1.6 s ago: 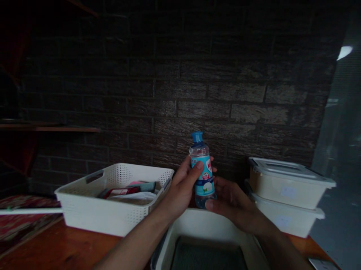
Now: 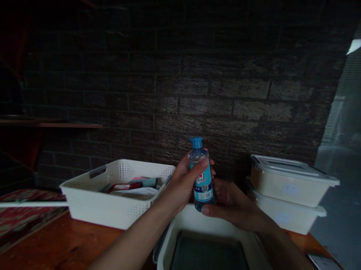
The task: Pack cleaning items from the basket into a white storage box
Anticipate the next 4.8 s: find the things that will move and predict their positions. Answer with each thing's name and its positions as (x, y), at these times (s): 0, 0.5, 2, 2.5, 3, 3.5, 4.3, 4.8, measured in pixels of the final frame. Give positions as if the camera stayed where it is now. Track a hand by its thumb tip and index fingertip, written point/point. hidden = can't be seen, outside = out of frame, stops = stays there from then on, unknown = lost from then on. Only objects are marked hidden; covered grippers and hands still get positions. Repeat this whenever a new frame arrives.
blue bottle of cleaner: (201, 176) (202, 179) (222, 210) (221, 207) (221, 205) (220, 204) (220, 200) (220, 200)
left hand: (206, 160)/(206, 151) (213, 168)/(208, 155) (234, 231)/(246, 209) (235, 231)/(242, 206) (234, 228)/(240, 205) (232, 224)/(240, 203) (228, 218)/(241, 198) (228, 219)/(241, 198)
right hand: (205, 214)/(198, 194) (205, 217)/(198, 191) (216, 196)/(210, 174) (216, 198)/(208, 173) (217, 197)/(209, 175) (218, 197)/(208, 177) (220, 197)/(208, 185) (220, 197)/(209, 187)

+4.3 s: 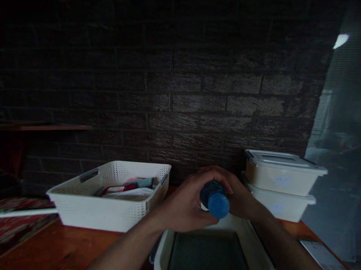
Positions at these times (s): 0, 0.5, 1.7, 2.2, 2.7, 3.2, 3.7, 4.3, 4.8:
blue bottle of cleaner: (214, 197) (214, 197) (214, 198) (215, 197) (216, 195) (211, 191) (211, 186) (209, 178) (209, 166)
left hand: (222, 214)/(234, 194) (222, 214)/(234, 194) (221, 211)/(234, 193) (226, 212)/(234, 186) (225, 209)/(233, 184) (219, 209)/(231, 181) (225, 205)/(228, 179) (227, 197)/(220, 169) (214, 172)/(216, 163)
right hand: (215, 193)/(202, 182) (215, 193)/(204, 184) (210, 188)/(203, 173) (212, 186)/(205, 169) (212, 189)/(206, 172) (213, 188)/(209, 181) (212, 195)/(208, 188) (207, 194)/(204, 185) (206, 194)/(200, 182)

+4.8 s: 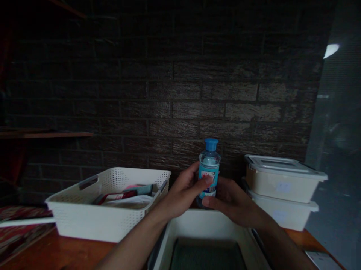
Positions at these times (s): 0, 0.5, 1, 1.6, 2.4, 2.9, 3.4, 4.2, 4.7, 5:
blue bottle of cleaner: (209, 173) (205, 178) (213, 179) (213, 179) (213, 179) (217, 176) (238, 199) (271, 236) (266, 247) (251, 240)
left hand: (213, 179)/(215, 170) (204, 166)/(211, 175) (208, 168)/(214, 178) (208, 168)/(214, 179) (207, 168)/(215, 179) (199, 165)/(204, 165) (249, 241)/(250, 180) unknown
right hand: (205, 202)/(200, 189) (210, 182)/(202, 195) (218, 171)/(204, 186) (219, 171)/(203, 184) (219, 170)/(205, 187) (223, 168)/(207, 179) (237, 174)/(221, 212) (265, 188)/(221, 239) (265, 195)/outside (260, 208)/outside

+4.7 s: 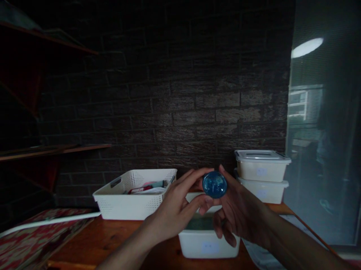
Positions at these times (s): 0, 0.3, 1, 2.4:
blue bottle of cleaner: (214, 184) (211, 184) (211, 182) (206, 191)
left hand: (209, 195)/(213, 172) (208, 196)/(210, 172) (207, 191)/(208, 170) (189, 201)/(194, 182)
right hand: (221, 169)/(199, 197) (221, 176)/(201, 205) (223, 181)/(205, 201) (217, 201)/(213, 184)

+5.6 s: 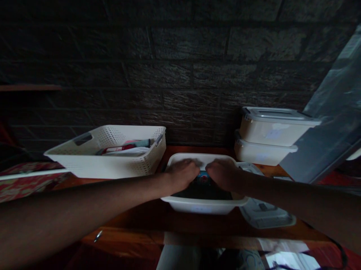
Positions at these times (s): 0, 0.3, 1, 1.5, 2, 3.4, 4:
right hand: (214, 175)/(213, 177) (213, 178)/(212, 175) (213, 174)/(213, 175) (214, 175)/(213, 175) (214, 175)/(213, 175) (212, 176)/(212, 167) (211, 161)/(213, 158)

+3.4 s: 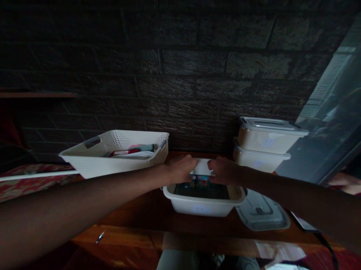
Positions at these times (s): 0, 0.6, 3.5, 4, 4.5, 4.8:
yellow and green sponge: hidden hidden hidden hidden (136, 160) (141, 138)
teal cloth: (146, 148) (146, 148) (123, 134) (120, 152) (123, 151) (124, 151)
red package with white label: (125, 152) (125, 152) (114, 150) (109, 145) (107, 149) (107, 149)
left hand: (191, 178)/(191, 173) (187, 162)/(186, 162) (97, 157)/(103, 144) (98, 150)/(105, 146) unknown
right hand: (212, 179)/(212, 171) (211, 164)/(213, 162) (121, 126)/(120, 128) unknown

